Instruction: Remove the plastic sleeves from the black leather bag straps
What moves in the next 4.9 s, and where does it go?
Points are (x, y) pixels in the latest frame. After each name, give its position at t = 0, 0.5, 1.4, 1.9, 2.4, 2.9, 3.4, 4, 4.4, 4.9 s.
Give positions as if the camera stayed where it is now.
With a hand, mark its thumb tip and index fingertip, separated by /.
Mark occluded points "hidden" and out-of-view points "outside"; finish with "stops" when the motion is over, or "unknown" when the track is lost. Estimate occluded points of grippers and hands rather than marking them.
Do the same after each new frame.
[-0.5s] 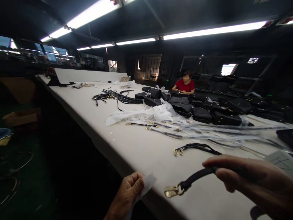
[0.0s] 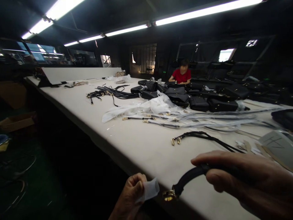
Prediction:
black leather strap with gold clasp: (201, 170) (188, 174) (178, 187) (175, 194) (165, 190) (168, 195) (164, 199) (173, 211) (181, 214) (187, 207)
translucent plastic sleeve: (149, 190) (147, 198) (149, 205) (150, 210) (150, 197) (152, 203) (154, 204) outside (164, 210) (171, 205)
left hand: (142, 183)/(142, 191) (143, 188)/(146, 198) unknown
right hand: (205, 175)/(195, 163) (191, 179)/(180, 166) (180, 197)/(170, 187) (182, 201)/(168, 200) (174, 193)/(170, 193) (185, 192)/(187, 206) (172, 208)/(168, 206) outside/(170, 216) outside/(180, 215) (196, 217)/outside

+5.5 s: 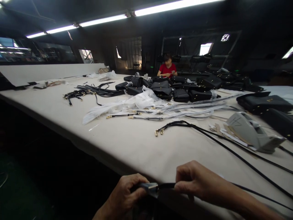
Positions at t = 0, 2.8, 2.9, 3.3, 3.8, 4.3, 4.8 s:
black leather strap with gold clasp: (167, 186) (31, 24) (31, 20) (72, 20) (99, 14) hidden hidden
translucent plastic sleeve: (149, 188) (46, 128) (38, 122) (65, 105) (84, 104) (123, 63) (39, 48)
left hand: (149, 190)/(152, 190) (39, 20)/(58, 43) (40, 6)/(59, 30) (92, 45)/(93, 50) (106, 29)/(104, 32) unknown

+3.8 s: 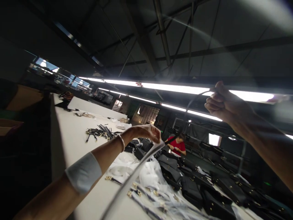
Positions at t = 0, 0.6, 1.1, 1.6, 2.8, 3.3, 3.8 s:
black leather strap with gold clasp: (164, 145) (171, 109) (170, 118) (155, 148) outside outside (191, 205)
translucent plastic sleeve: (133, 174) (163, 162) (144, 157) (142, 174) outside outside (195, 205)
left hand: (162, 144)/(159, 141) (173, 111)/(171, 112) (170, 115)/(170, 112) (168, 130)/(165, 129) (189, 185)/(191, 185) unknown
right hand: (215, 81)/(222, 92) (251, 56)/(242, 70) (243, 54)/(240, 67) (173, 106)/(188, 108) (180, 180)/(173, 202) outside unknown

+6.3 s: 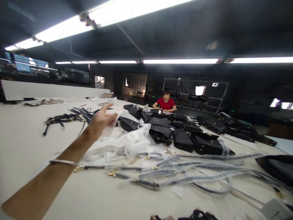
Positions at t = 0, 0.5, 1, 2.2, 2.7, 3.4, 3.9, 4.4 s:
translucent plastic sleeve: (112, 125) outside outside outside outside outside outside outside

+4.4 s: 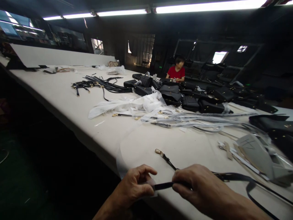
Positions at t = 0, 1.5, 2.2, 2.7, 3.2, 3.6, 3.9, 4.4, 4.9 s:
black leather strap with gold clasp: (167, 185) (196, 181) (155, 193) (158, 191) (159, 191) (160, 200) (163, 199) (162, 183) (169, 175)
translucent plastic sleeve: (121, 164) (128, 185) (146, 193) (143, 193) (143, 192) (152, 198) (154, 193) (157, 183) (157, 174)
left hand: (154, 195)/(156, 176) (108, 189)/(112, 176) (146, 198)/(148, 200) (141, 200)/(147, 186) (153, 210)/(144, 196) (164, 217)/(156, 205) outside/(168, 177) (158, 182)/(160, 184) (160, 181)/(162, 161)
right hand: (176, 185)/(179, 195) (148, 185)/(154, 193) (162, 198)/(167, 205) (168, 192)/(177, 214) (168, 194)/(178, 213) (167, 206)/(175, 215) (159, 192)/(172, 216) (167, 186)/(160, 178) (177, 183)/(172, 185)

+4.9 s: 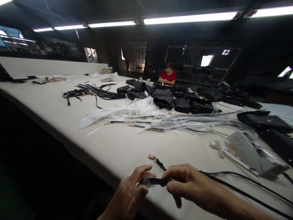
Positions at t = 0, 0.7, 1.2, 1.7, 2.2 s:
black leather strap with gold clasp: (158, 182) (166, 198) (169, 193) (168, 190) (161, 182)
translucent plastic sleeve: (146, 182) (158, 197) (155, 190) (158, 193) (147, 184)
left hand: (149, 190)/(152, 167) (160, 201)/(152, 200) (157, 209)/(160, 187) (157, 199)/(154, 201) (144, 173)/(141, 188)
right hand: (166, 190)/(161, 192) (172, 201)/(171, 208) (172, 190)/(173, 207) (174, 193)/(177, 198) (175, 183)/(182, 190)

